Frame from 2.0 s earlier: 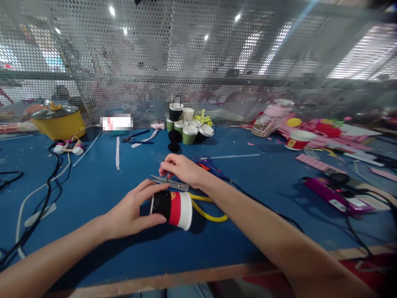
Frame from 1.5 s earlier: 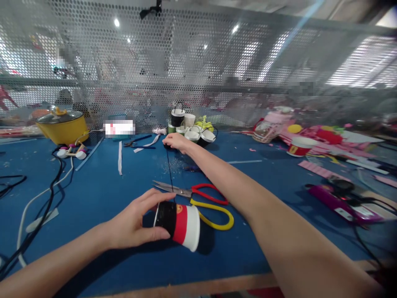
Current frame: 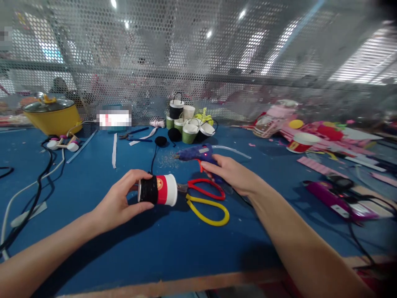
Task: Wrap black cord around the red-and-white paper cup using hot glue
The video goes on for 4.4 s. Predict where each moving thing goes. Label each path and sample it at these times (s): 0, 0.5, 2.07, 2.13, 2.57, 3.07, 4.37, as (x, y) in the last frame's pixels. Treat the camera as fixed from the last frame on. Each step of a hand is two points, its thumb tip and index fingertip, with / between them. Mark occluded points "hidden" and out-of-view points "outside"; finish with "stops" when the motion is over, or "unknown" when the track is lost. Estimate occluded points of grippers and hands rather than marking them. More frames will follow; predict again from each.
blue hot glue gun: (198, 155) (196, 178) hidden (200, 187) (200, 181) hidden (198, 154)
left hand: (150, 202)/(152, 179) (149, 197)/(151, 176) (151, 199)/(154, 178) (150, 200)/(153, 179) (150, 203)/(156, 187) (151, 201)/(152, 177) (150, 202)/(153, 182)
right hand: (199, 164)/(204, 169) (190, 189)/(193, 196) unknown

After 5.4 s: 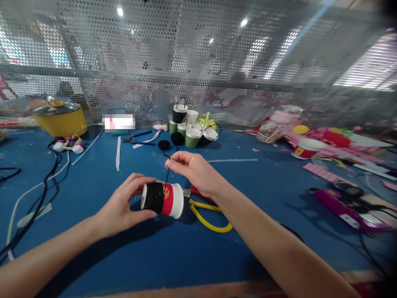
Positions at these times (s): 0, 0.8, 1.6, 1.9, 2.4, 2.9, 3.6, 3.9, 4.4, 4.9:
red-and-white paper cup: (163, 199) (168, 206) (168, 207) (167, 205) (170, 211) (167, 204) (162, 193) (160, 189) (159, 187) (158, 186)
blue hot glue gun: hidden (210, 172) (210, 172) (210, 172) (210, 172) (210, 172) (203, 158) (203, 172) (200, 185) (202, 186)
left hand: (156, 211)/(158, 180) (159, 222)/(161, 191) (159, 224)/(159, 184) (158, 212)/(157, 192) (161, 227)/(169, 193) (158, 217)/(163, 189) (153, 205)/(157, 179) (152, 200)/(155, 177) stops
right hand: (163, 163)/(168, 167) (162, 168)/(169, 175) (161, 180)/(168, 185) (161, 180)/(167, 185) (155, 176)/(163, 181) (202, 155)/(205, 160) (204, 169)/(204, 170) (194, 183)/(199, 188) (194, 195)/(200, 200) (198, 195)/(199, 200)

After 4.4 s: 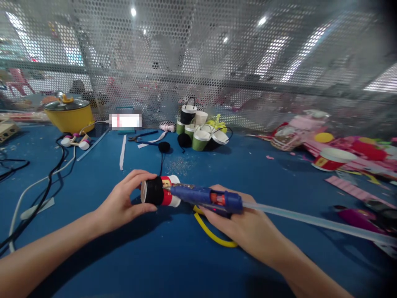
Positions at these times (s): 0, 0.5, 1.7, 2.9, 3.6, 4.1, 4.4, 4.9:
left hand: (155, 204)/(158, 177) (155, 204)/(157, 177) (153, 203)/(160, 184) (156, 205)/(159, 178) (155, 208)/(161, 185) (153, 205)/(161, 186) (155, 205)/(157, 179) (155, 208)/(161, 185)
right hand: (200, 203)/(206, 210) (204, 204)/(205, 210) (206, 201)/(212, 207) (210, 206)/(206, 213) (206, 200)/(207, 206) (207, 197)/(205, 205) (209, 205)/(205, 213) (207, 198)/(200, 202)

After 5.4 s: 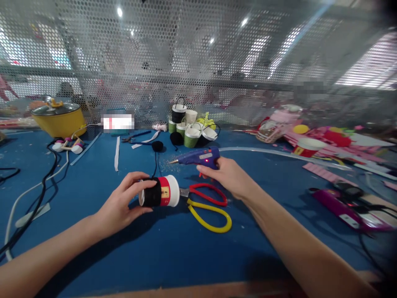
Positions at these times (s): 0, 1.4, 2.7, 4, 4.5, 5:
red-and-white paper cup: (160, 192) (165, 207) (168, 208) (164, 208) (165, 214) (163, 206)
blue hot glue gun: (200, 158) hidden (199, 169) stops
left hand: (149, 201)/(154, 184) (157, 222)/(159, 191) (148, 213)/(161, 204) (155, 220)/(160, 193) (156, 225)/(167, 195) (154, 216)/(161, 191)
right hand: (196, 166)/(203, 173) (164, 161)/(168, 167) (158, 181)/(164, 186) (157, 180)/(162, 184) (148, 174)/(152, 178) (202, 172)/(207, 171)

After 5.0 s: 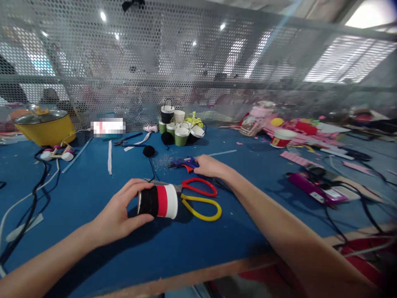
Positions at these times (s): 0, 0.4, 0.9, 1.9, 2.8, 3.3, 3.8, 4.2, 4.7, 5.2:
red-and-white paper cup: (158, 201) (155, 193) (148, 186) (147, 184) (151, 189) (151, 189) (148, 184) (148, 185) (153, 191) (149, 186)
blue hot glue gun: (187, 163) (186, 154) (188, 167) (185, 180) (183, 175) (186, 176) (187, 182) (188, 180) stops
left hand: (150, 212)/(155, 187) (147, 205)/(151, 182) (142, 196)/(145, 176) (142, 195)/(144, 176) (141, 197)/(149, 184) (143, 197)/(148, 180) (145, 196)/(145, 174) (145, 198)/(145, 176) (144, 200)/(151, 185) (144, 197)/(147, 177)
right hand: (193, 168)/(197, 166) (192, 165)/(190, 161) (182, 179)/(185, 185) (185, 188)/(184, 193) (185, 180)/(182, 187) (188, 179)/(182, 187) (187, 187)/(188, 194) (187, 186)/(190, 193) (186, 180)/(183, 187) (186, 182)/(185, 191)

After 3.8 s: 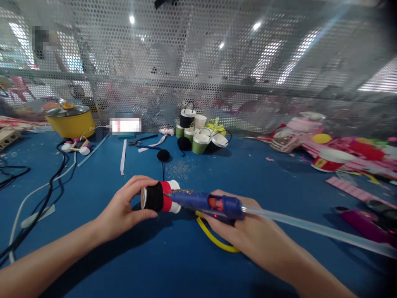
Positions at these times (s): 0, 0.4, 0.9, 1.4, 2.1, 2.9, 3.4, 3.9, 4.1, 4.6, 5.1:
red-and-white paper cup: (161, 197) (161, 198) (166, 205) (162, 198) (161, 197) (166, 202) (166, 200) (167, 206) (166, 207) (170, 214) (171, 215)
blue hot glue gun: (209, 204) (210, 202) (207, 196) (210, 198) (210, 199) (209, 172) (199, 167) (210, 174) stops
left hand: (156, 211)/(159, 184) (156, 212)/(159, 186) (154, 214)/(164, 199) (155, 211)/(160, 189) (155, 211)/(159, 186) (153, 212)/(163, 197) (152, 211)/(163, 197) (155, 218)/(165, 198) (158, 219)/(162, 187) (160, 230)/(166, 197) (155, 228)/(167, 208)
right hand: (207, 210)/(208, 219) (209, 209)/(211, 218) (207, 200)/(202, 207) (208, 203)/(205, 214) (208, 204)/(204, 213) (204, 184)/(210, 186) (199, 167)/(203, 175) (157, 174)/(161, 178) (169, 161)/(172, 169) (167, 167)/(170, 175) (163, 183)/(168, 190)

